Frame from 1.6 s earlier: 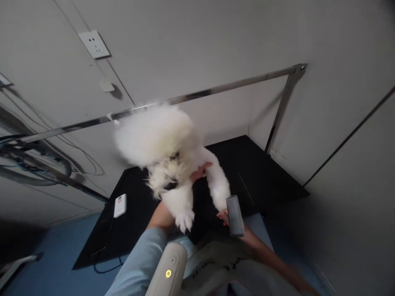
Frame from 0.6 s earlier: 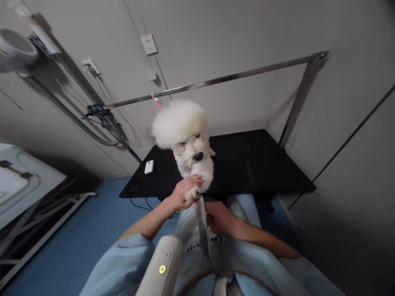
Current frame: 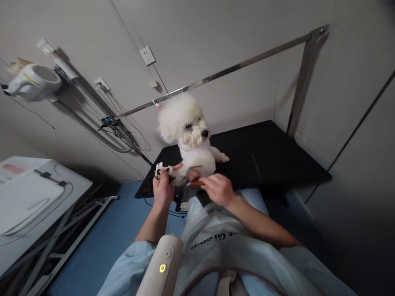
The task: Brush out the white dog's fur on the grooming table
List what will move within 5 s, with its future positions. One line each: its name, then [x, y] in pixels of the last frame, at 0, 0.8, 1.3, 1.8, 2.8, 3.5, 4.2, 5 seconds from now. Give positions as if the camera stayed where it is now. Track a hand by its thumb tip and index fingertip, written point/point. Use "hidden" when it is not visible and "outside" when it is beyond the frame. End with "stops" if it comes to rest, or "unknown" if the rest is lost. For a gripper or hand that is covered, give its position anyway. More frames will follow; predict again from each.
slicker brush with orange wooden handle: [195, 182] [196, 167] [213, 177] [220, 162] [175, 180] [183, 194] [201, 189] [208, 196]
fluffy white dog: [191, 142] [192, 139] [194, 141] [194, 139] [185, 140] [189, 139] [191, 139] [198, 136]
left hand: [163, 167]/[174, 169] [183, 158]/[193, 159] [229, 145]/[219, 152] [230, 125]/[223, 138] [144, 163]/[157, 167] unknown
right hand: [208, 179]/[204, 174] [208, 176]/[203, 173] [207, 176]/[207, 180] [212, 170]/[212, 172] [193, 183]/[192, 185] [204, 174]/[201, 174] [211, 179]/[211, 181] [217, 178]/[221, 181]

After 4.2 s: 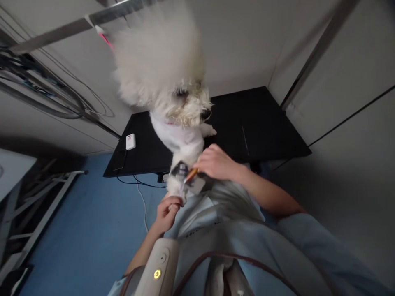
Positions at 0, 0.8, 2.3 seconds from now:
slicker brush with orange wooden handle: [189, 177] [197, 182] [214, 142]
fluffy white dog: [173, 107] [182, 103] [180, 117]
left hand: [177, 205]/[181, 208] [197, 193]/[198, 193] [194, 188]/[196, 195]
right hand: [202, 165]/[201, 166] [209, 162]/[212, 164] [212, 143]/[209, 144]

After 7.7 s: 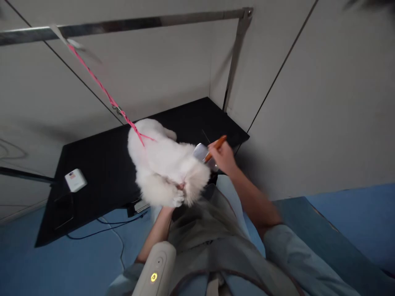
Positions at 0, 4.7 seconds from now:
slicker brush with orange wooden handle: [209, 154] [144, 167]
right hand: [209, 154]/[208, 152] [145, 186]/[130, 181]

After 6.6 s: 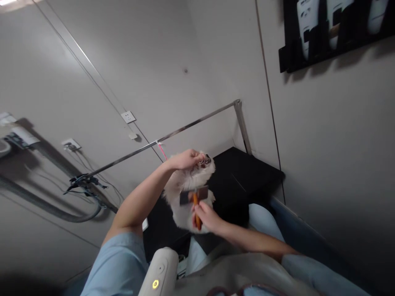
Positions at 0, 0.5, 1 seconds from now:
slicker brush with orange wooden handle: [196, 201] [197, 190] hidden
fluffy white dog: [187, 186] [184, 199] [190, 195]
left hand: [208, 156]/[202, 166] [213, 159]/[207, 168] [212, 166]/[200, 175]

